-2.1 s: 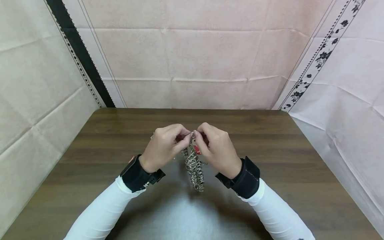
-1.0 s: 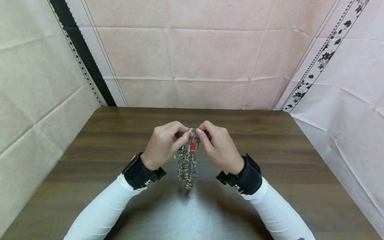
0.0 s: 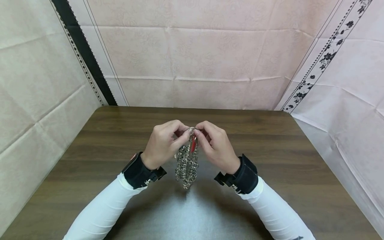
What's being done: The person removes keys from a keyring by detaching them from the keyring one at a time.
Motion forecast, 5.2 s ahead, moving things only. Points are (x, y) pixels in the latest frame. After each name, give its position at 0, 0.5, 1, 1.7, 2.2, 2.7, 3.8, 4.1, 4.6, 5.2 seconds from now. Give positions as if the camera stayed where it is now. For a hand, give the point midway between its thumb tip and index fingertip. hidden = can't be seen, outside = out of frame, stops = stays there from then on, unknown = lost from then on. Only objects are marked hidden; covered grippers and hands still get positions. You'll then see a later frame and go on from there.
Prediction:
large metal keyring disc with small rings: (187, 163) (190, 165) (191, 167) (193, 165) (190, 164) (190, 164) (195, 168) (196, 167) stops
key with red labeled tag: (194, 143) (196, 143) (197, 146) (199, 148) (198, 146) (194, 146) (200, 150) (201, 150) (200, 148) (200, 146)

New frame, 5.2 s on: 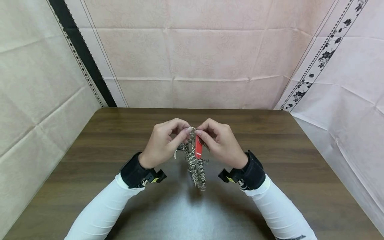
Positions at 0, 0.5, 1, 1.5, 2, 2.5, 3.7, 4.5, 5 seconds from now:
large metal keyring disc with small rings: (195, 164) (194, 163) (193, 162) (194, 164) (193, 164) (190, 166) hidden (175, 155) (179, 155)
key with red labeled tag: (199, 146) (197, 147) (194, 146) (191, 146) (191, 146) (189, 147) (185, 141) (204, 131) (208, 129)
right hand: (195, 134) (193, 136) (193, 136) (193, 134) (192, 135) (190, 136) (189, 139) (205, 124) (206, 126)

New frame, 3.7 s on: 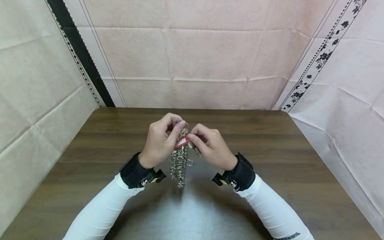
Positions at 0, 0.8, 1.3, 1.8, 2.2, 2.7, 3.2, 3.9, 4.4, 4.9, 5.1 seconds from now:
large metal keyring disc with small rings: hidden (175, 155) (179, 155) (179, 155) (179, 155) (180, 155) (181, 157) (186, 157) (187, 150) (187, 146) (187, 146)
key with red labeled tag: (184, 141) (205, 131) (208, 130) (205, 137) (210, 142) stops
right hand: (188, 139) (204, 124) (206, 126) (204, 134) (209, 136) (214, 140) (206, 137) (184, 151) (192, 141) (198, 131) (200, 129)

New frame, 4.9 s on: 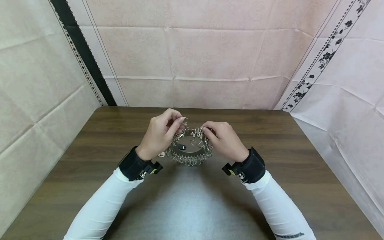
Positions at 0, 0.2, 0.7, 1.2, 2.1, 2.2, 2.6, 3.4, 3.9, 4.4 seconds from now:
large metal keyring disc with small rings: (189, 145) (188, 146) (194, 142) (197, 146) (200, 166) stops
left hand: (182, 120) (182, 120) (186, 126) (191, 141) (196, 178) (195, 181) (195, 183) (197, 170) (193, 162) unknown
right hand: (200, 130) (202, 128) (207, 129) (210, 134) unknown

